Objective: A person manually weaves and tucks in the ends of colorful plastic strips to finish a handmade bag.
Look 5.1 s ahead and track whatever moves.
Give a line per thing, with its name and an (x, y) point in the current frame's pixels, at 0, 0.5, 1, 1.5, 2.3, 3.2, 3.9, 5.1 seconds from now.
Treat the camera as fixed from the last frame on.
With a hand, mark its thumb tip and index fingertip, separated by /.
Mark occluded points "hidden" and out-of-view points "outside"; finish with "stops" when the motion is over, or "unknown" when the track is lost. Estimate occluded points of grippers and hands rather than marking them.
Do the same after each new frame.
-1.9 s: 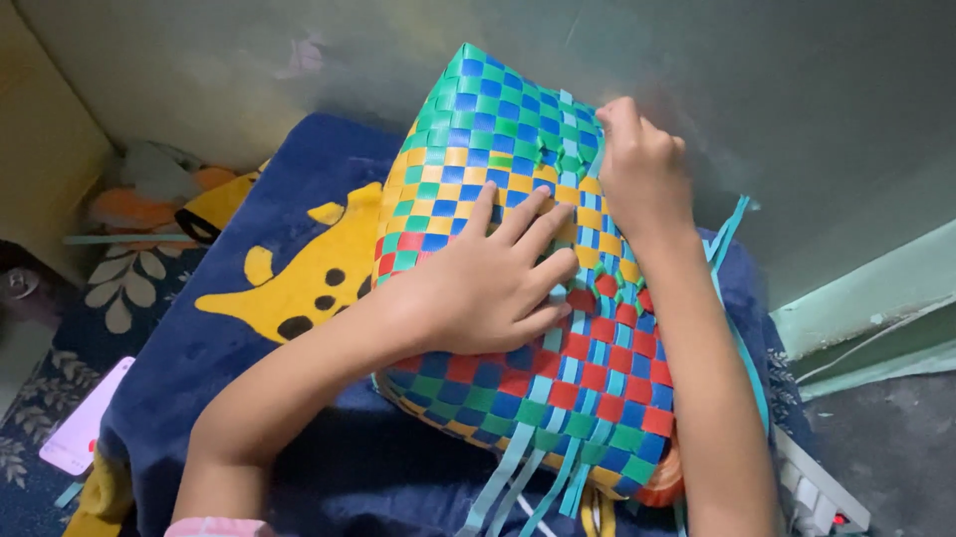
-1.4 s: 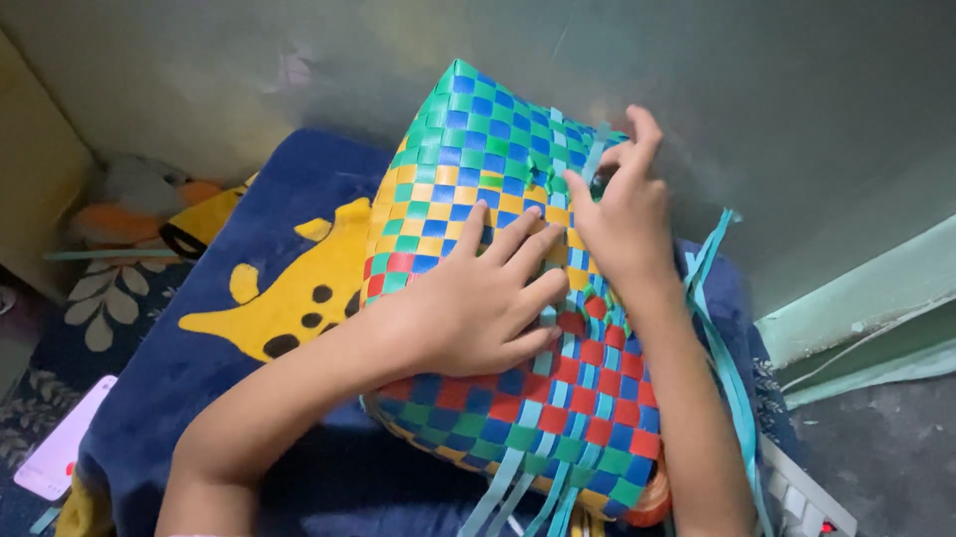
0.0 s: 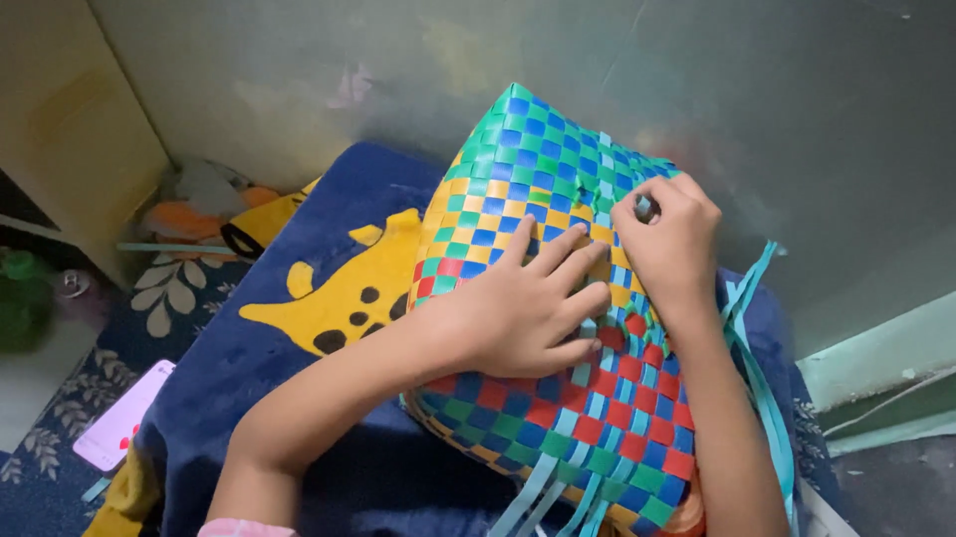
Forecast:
left hand: (592, 339)/(602, 289) (598, 340)/(593, 296) (594, 338)/(596, 292) (591, 335)/(598, 288) (588, 341)/(603, 294) (586, 342)/(601, 296) (582, 344)/(591, 301) (594, 346)/(630, 302)
right hand: (632, 204)/(633, 210) (633, 206)/(628, 218) (640, 200)/(634, 211) (635, 196)/(631, 203) (637, 203)/(636, 197) (629, 209)/(626, 207) (634, 208)/(646, 138) (639, 158)/(644, 154)

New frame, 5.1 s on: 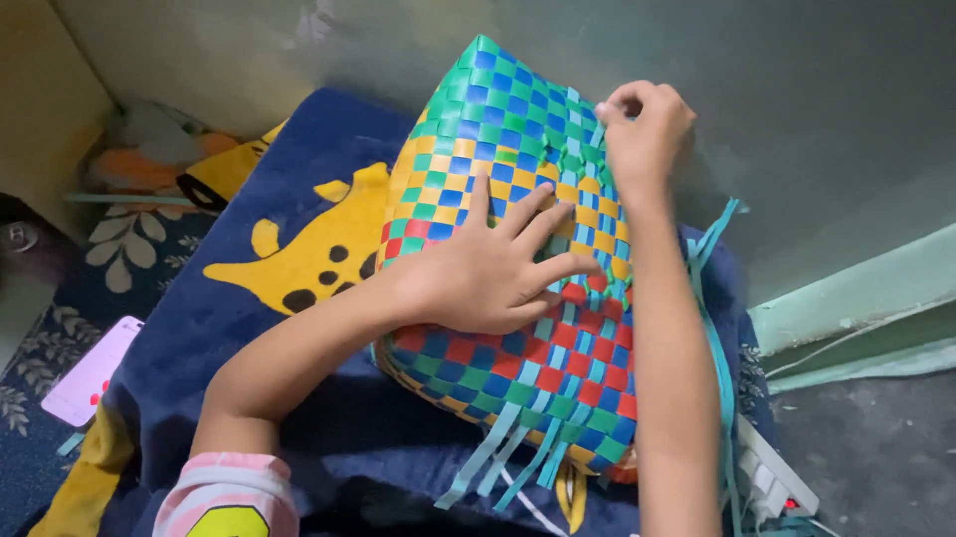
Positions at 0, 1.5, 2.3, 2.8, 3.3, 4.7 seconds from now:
multicolored woven plastic bag: (511, 261) (506, 232) (506, 242) (509, 242) (514, 255) (526, 285)
left hand: (553, 300)/(588, 259) (543, 296)/(569, 259) (547, 297)/(567, 259) (547, 293)/(568, 258) (545, 289)/(568, 249) (556, 309)/(570, 259)
right hand: (606, 114)/(611, 110) (606, 129)/(609, 124) (588, 131)/(594, 126) (592, 126)/(594, 131) (578, 140)/(587, 115) (503, 495)/(498, 521)

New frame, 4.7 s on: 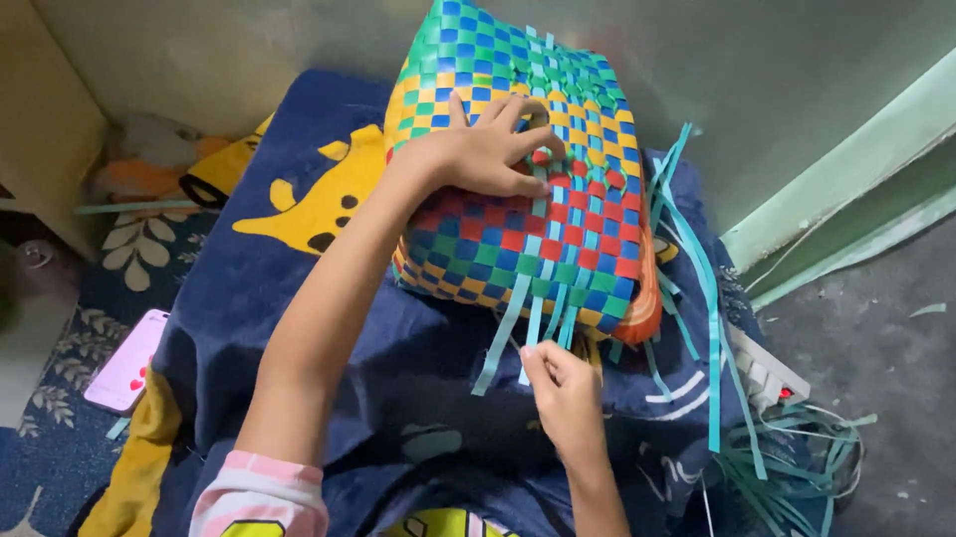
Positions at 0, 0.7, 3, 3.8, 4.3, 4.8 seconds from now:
multicolored woven plastic bag: (520, 172) (521, 168) (517, 129) stops
long teal plastic strip: hidden hidden (672, 148) (562, 77) (610, 98) (575, 123)
left hand: (547, 190)/(553, 154) (559, 193)/(558, 147) (574, 274)/(638, 246) (570, 185)/(609, 115) (554, 182)/(612, 134) (541, 150)/(587, 91)
right hand: (527, 353)/(526, 377) (523, 390)/(525, 415) (597, 373)/(609, 389) (604, 241)/(624, 198) (583, 255)/(602, 219) (552, 256)/(570, 223)

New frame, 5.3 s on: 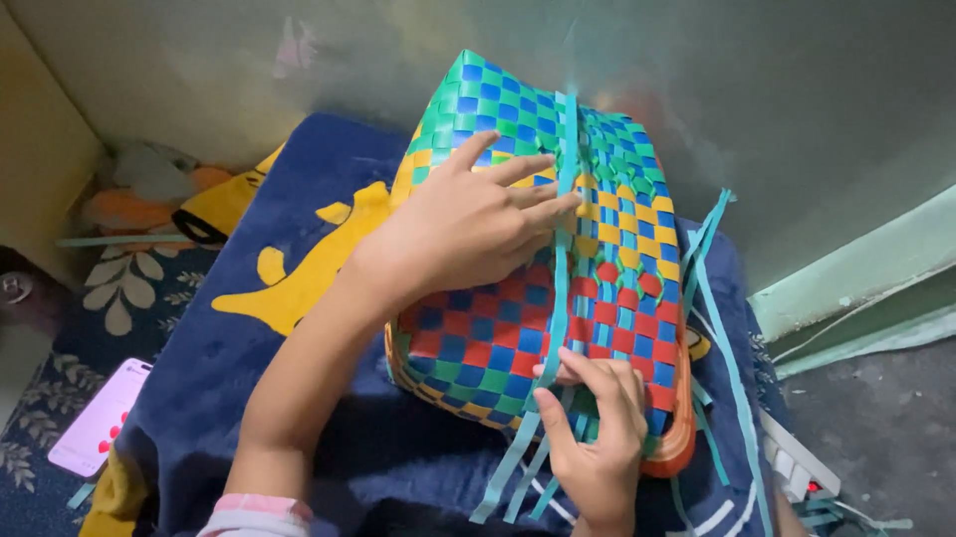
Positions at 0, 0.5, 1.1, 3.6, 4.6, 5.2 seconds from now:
long teal plastic strip: (563, 246) (553, 243) (549, 238) outside (587, 506) (498, 499)
left hand: (543, 232)/(572, 191) (544, 252)/(545, 230) (538, 231)/(548, 205) (567, 457)/(572, 461) (537, 370)/(544, 362) (562, 251)/(545, 176)
right hand: (537, 395)/(563, 354) (544, 383)/(568, 369) (563, 386)/(611, 303) outside (573, 468)/(568, 464) (486, 476)/(478, 469)

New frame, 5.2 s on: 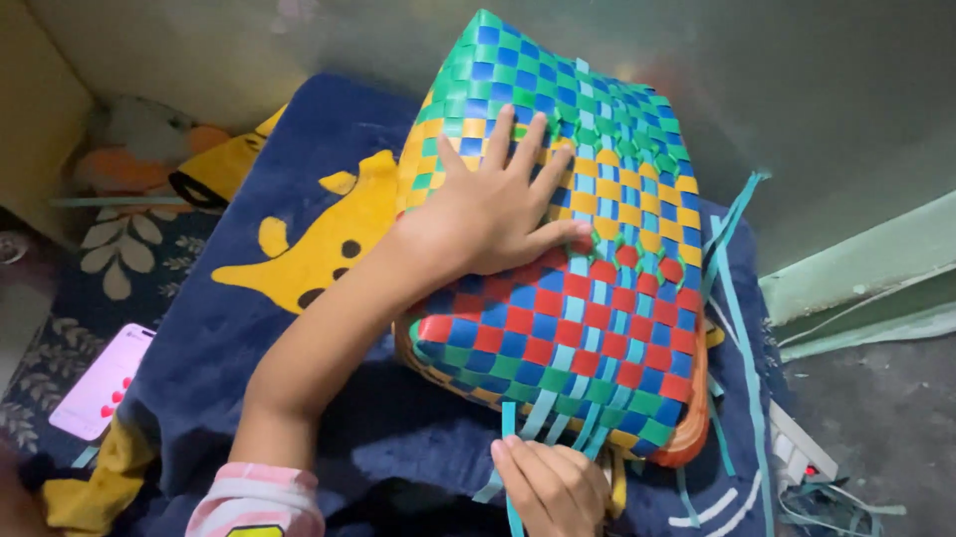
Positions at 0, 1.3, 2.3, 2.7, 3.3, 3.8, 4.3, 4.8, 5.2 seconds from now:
long teal plastic strip: (511, 474) (513, 492) (493, 438) (520, 429) (527, 423) (521, 419) (506, 425) (487, 434) (484, 438)
right hand: (498, 451)/(491, 445) (508, 448)/(502, 437) (493, 430)/(487, 415) (524, 414)/(518, 405) (575, 416)/(574, 358) (528, 375)/(588, 336) (559, 385)/(571, 358) (554, 398)/(549, 387) (548, 384)/(542, 377)

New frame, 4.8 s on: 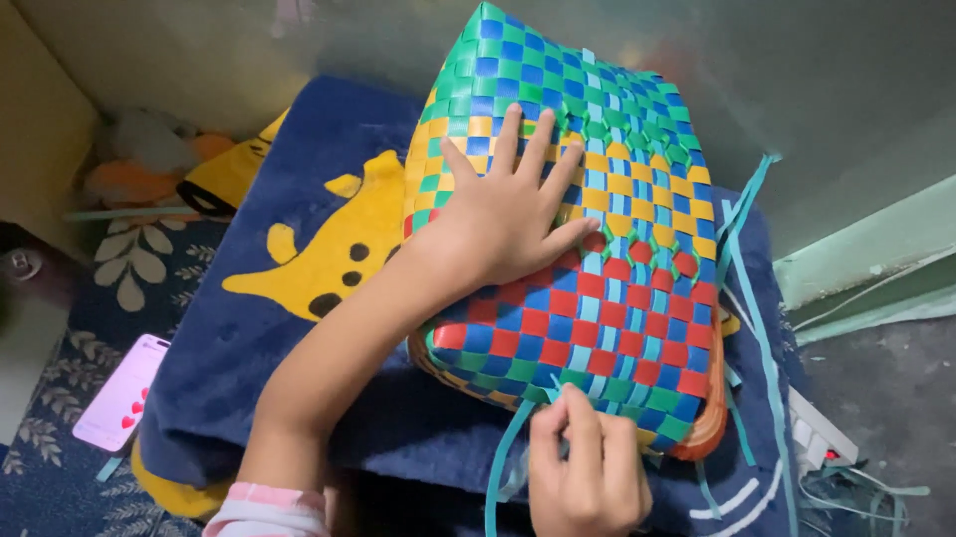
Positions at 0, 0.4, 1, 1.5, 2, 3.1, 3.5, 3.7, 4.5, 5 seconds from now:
long teal plastic strip: (505, 445) (502, 450) (521, 486) (539, 445) (528, 432) (530, 435) (534, 429) (531, 420) (534, 414) (533, 408)
right hand: (572, 404)/(568, 394) (566, 391)/(560, 384) (548, 374)/(543, 366) (542, 395)/(562, 388) (554, 377)/(553, 368) (534, 375)/(566, 318) (556, 351)/(569, 341) (594, 311)/(614, 312) (565, 337)/(609, 290) (588, 323)/(613, 284)

